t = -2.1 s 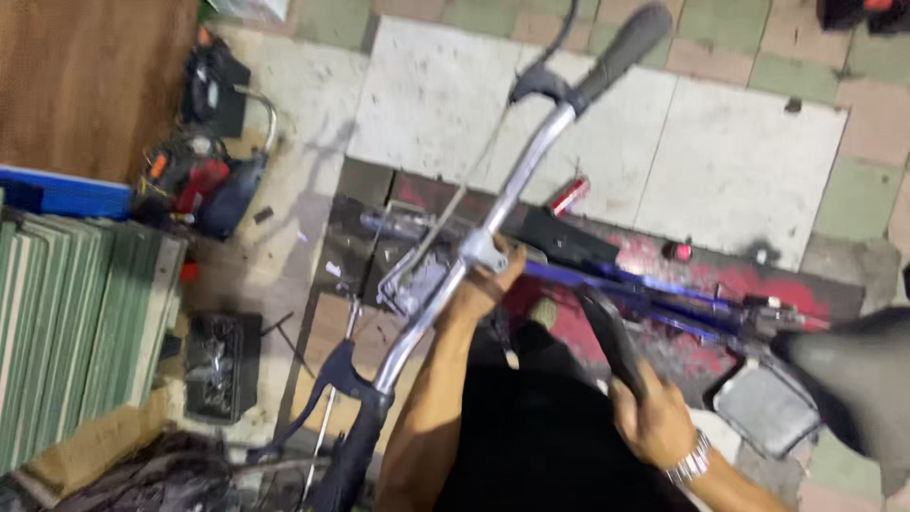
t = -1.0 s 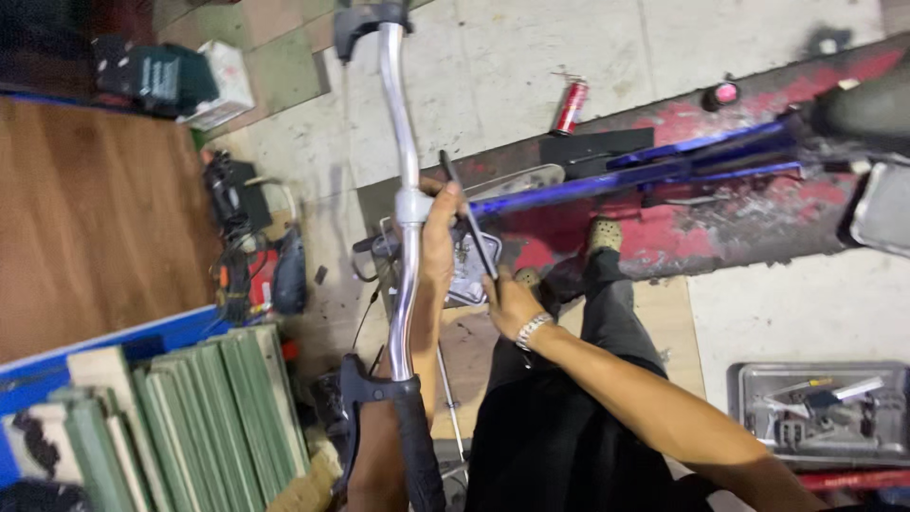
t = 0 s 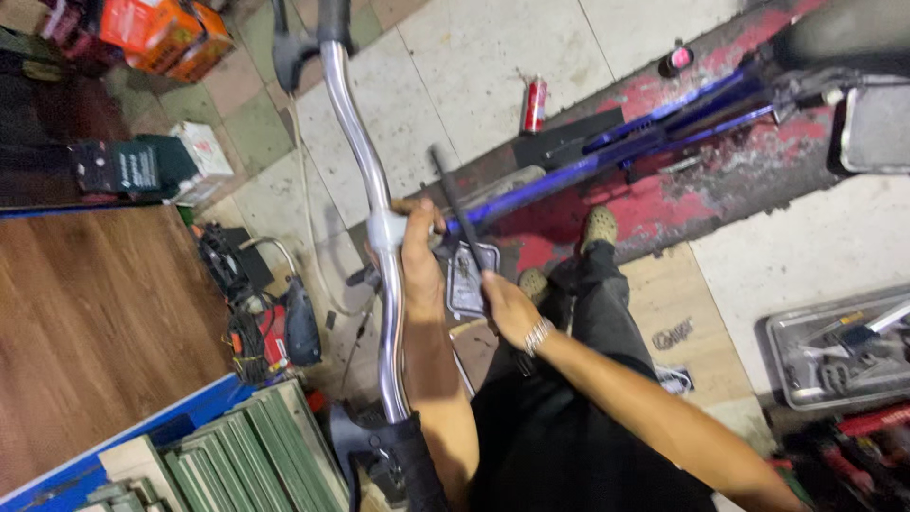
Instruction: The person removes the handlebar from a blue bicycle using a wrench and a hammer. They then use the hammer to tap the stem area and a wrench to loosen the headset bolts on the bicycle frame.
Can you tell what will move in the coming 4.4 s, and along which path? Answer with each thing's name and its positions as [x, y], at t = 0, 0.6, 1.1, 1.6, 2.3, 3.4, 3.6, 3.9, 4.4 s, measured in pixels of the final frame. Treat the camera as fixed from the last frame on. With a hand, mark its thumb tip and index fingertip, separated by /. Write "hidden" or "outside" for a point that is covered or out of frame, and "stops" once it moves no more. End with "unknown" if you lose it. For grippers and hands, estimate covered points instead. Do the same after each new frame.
black adjustable wrench: [478, 259] [481, 263] [488, 254] [512, 262] [503, 263] [571, 289] [581, 294] [619, 307] [658, 322]
chrome handlebar with stem and brake levers: [384, 230] [390, 223] [390, 222] [394, 239] [381, 228] [409, 240] stops
left hand: [422, 208]/[417, 212] [427, 202]/[417, 208] [429, 199]/[424, 202] [429, 203]/[420, 206] [414, 209]/[405, 216] [489, 276]/[452, 239] [483, 279]/[453, 243] [485, 268]/[474, 272] [594, 319]/[587, 313]
right hand: [485, 271]/[485, 299] [484, 268]/[486, 300] [491, 269]/[489, 290] [510, 246]/[510, 285] [495, 270]/[501, 310] [565, 287]/[566, 328] [570, 290]/[569, 329] [599, 314]/[591, 337] [636, 323]/[630, 330]

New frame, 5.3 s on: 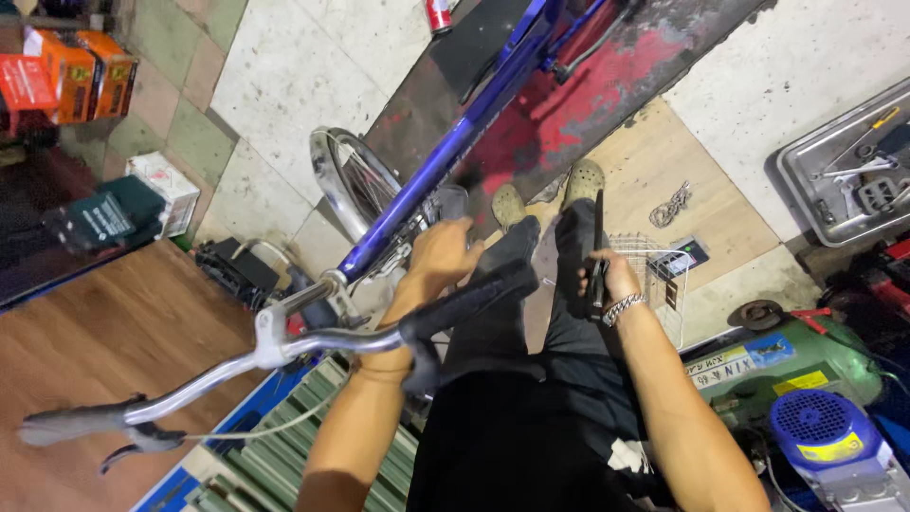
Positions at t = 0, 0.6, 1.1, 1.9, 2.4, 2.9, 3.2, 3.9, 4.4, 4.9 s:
black adjustable wrench: [597, 263] [624, 293] [631, 206] [615, 169] [647, 178] [640, 190] stops
chrome handlebar with stem and brake levers: [270, 346] [270, 346] [270, 346] [270, 346] [270, 346] [270, 346] [270, 346] [265, 335] [233, 274] [280, 78]
small metal parts tray: [448, 208] [448, 208] [464, 206] [501, 162] [610, 148] [610, 140] stops
blue bicycle: [483, 107] [483, 107] [483, 107] [483, 107] [483, 107] [483, 107] [483, 107] [484, 97] [492, 35] outside
left hand: [480, 244]/[468, 224] [466, 261]/[457, 255] [492, 237]/[474, 238] [526, 186]/[522, 185] [621, 175]/[618, 170] [549, 279]/[542, 277] [504, 287]/[496, 279] [388, 281]/[399, 268] [343, 185]/[353, 186] [298, 152]/[310, 161]
right hand: [594, 253]/[587, 262] [586, 271]/[577, 277] [556, 244]/[565, 242] [556, 235]/[568, 237] [598, 204]/[623, 212] [535, 290]/[534, 289] [531, 300]/[529, 294] [416, 368]/[450, 298] [394, 363]/[418, 297] [322, 200]/[310, 143]

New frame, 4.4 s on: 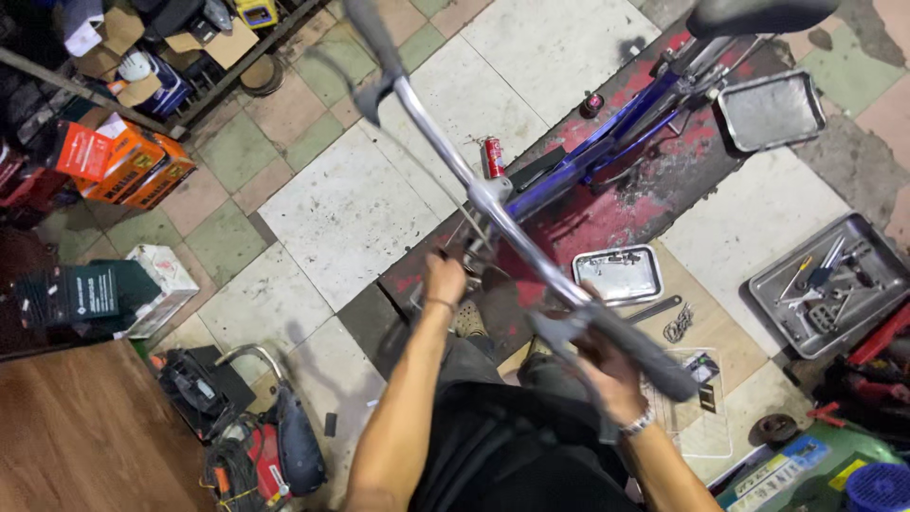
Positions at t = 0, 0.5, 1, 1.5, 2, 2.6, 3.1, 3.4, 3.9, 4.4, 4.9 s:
chrome handlebar with stem and brake levers: [486, 199] [437, 157] [468, 194] [470, 199] [486, 165] [483, 169] [458, 168] [453, 166] [465, 163] [452, 207] [462, 200]
blue bicycle: [590, 154] [593, 146] [592, 148] [582, 156] [581, 131] [570, 129] [538, 141] [551, 156] [553, 176] [555, 168] [548, 152]
left hand: [452, 247]/[454, 254] [429, 212]/[429, 225] [444, 221]/[446, 244] [440, 222]/[441, 237] [458, 197]/[458, 211] [443, 203]/[461, 210] [475, 240]/[504, 218] [472, 251]/[506, 234] [493, 252]/[513, 226] [477, 273]/[505, 266] [473, 272]/[492, 263]
right hand: [569, 334]/[580, 284] [494, 211]/[499, 168] [470, 208]/[468, 208] [501, 223]/[490, 217] [527, 233]/[517, 220] [487, 216]/[504, 183] [480, 228]/[507, 226] [476, 227]/[507, 230] [491, 221]/[528, 221] [454, 254]/[488, 254] [484, 246]/[495, 242]

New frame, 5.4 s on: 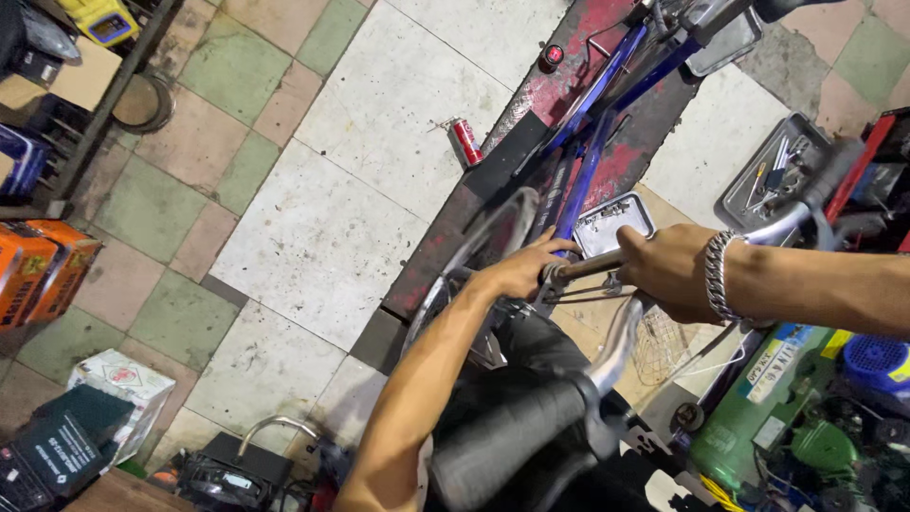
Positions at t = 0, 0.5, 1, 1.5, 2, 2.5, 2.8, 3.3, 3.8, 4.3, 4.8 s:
chrome handlebar with stem and brake levers: [657, 277] [640, 278] [642, 307] [626, 316] [600, 342] [575, 328] [574, 351] [547, 306] [569, 331] [579, 359] [577, 355]
blue bicycle: [600, 131] [607, 145] [630, 195] stops
left hand: [557, 291]/[577, 274] [535, 255]/[541, 235] [596, 300]/[603, 288] [566, 243]/[537, 298] [543, 277]/[521, 326] [529, 255]/[511, 302] [536, 283]/[513, 321] [526, 231]/[507, 254] [521, 262]/[499, 291] [544, 296]/[516, 329] [543, 299]/[509, 330]
right hand: [646, 293]/[636, 283] [619, 300]/[626, 286] [625, 340]/[610, 260] [642, 355]/[628, 295] [695, 402]/[644, 408] [684, 343]/[650, 382] [691, 357]/[659, 403] [644, 369]/[621, 398] [659, 375]/[637, 405] [672, 405]/[651, 433] [666, 403]/[648, 429]

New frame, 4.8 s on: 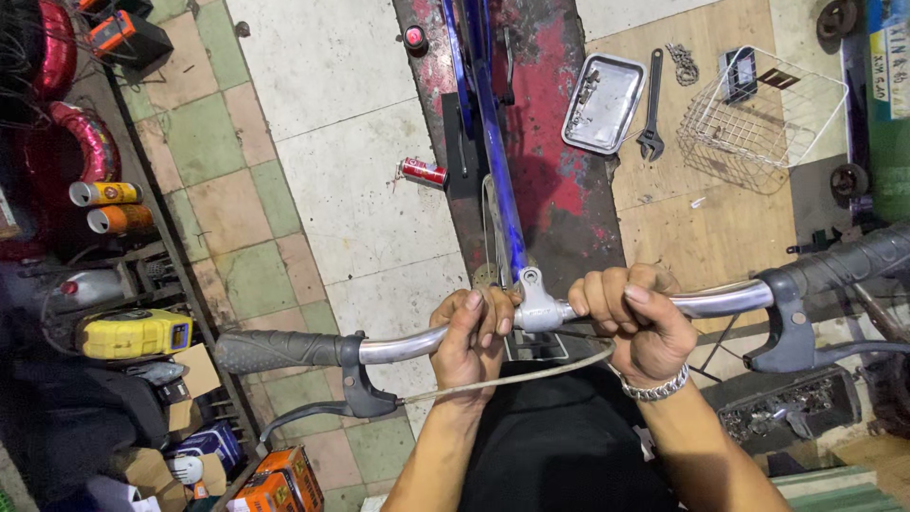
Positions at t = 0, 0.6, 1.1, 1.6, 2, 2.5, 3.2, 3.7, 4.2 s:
chrome handlebar with stem and brake levers: [536, 311] [544, 314] [546, 310] [547, 295] [537, 299] [535, 273] [504, 257] [531, 233] [511, 241]
left hand: [473, 294]/[472, 335] [483, 303]/[495, 340] [481, 301]/[498, 334] [468, 278]/[465, 317] [467, 272]/[476, 312] [458, 250]/[453, 293] [425, 222]/[432, 253] [438, 243]/[453, 271] [436, 219]/[439, 261]
right hand: [638, 291]/[647, 317] [642, 284]/[650, 312] [640, 282]/[645, 309] [642, 275]/[640, 312] [634, 258]/[632, 299] [622, 244]/[631, 279] [589, 223]/[605, 256] [627, 161]/[624, 208] [637, 171]/[633, 228]

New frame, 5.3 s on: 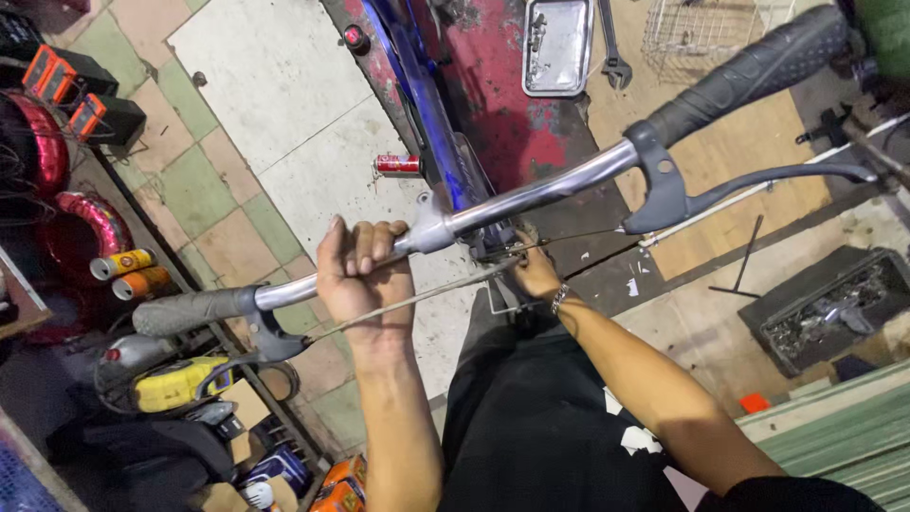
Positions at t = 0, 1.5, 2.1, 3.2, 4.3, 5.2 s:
chrome handlebar with stem and brake levers: [429, 232] [460, 264] [474, 262] [438, 166] [686, 79] [764, 87]
left hand: [333, 223]/[348, 262] [368, 251]/[390, 282] [398, 246]/[411, 290] [290, 181]/[350, 221] [494, 202]/[503, 178] [510, 176]/[507, 156]
right hand: [511, 261]/[518, 235] [558, 264]/[524, 222] [540, 201]/[558, 241] [535, 46]/[538, 114] [722, 56]/[670, 61] [810, 89]/[743, 69]

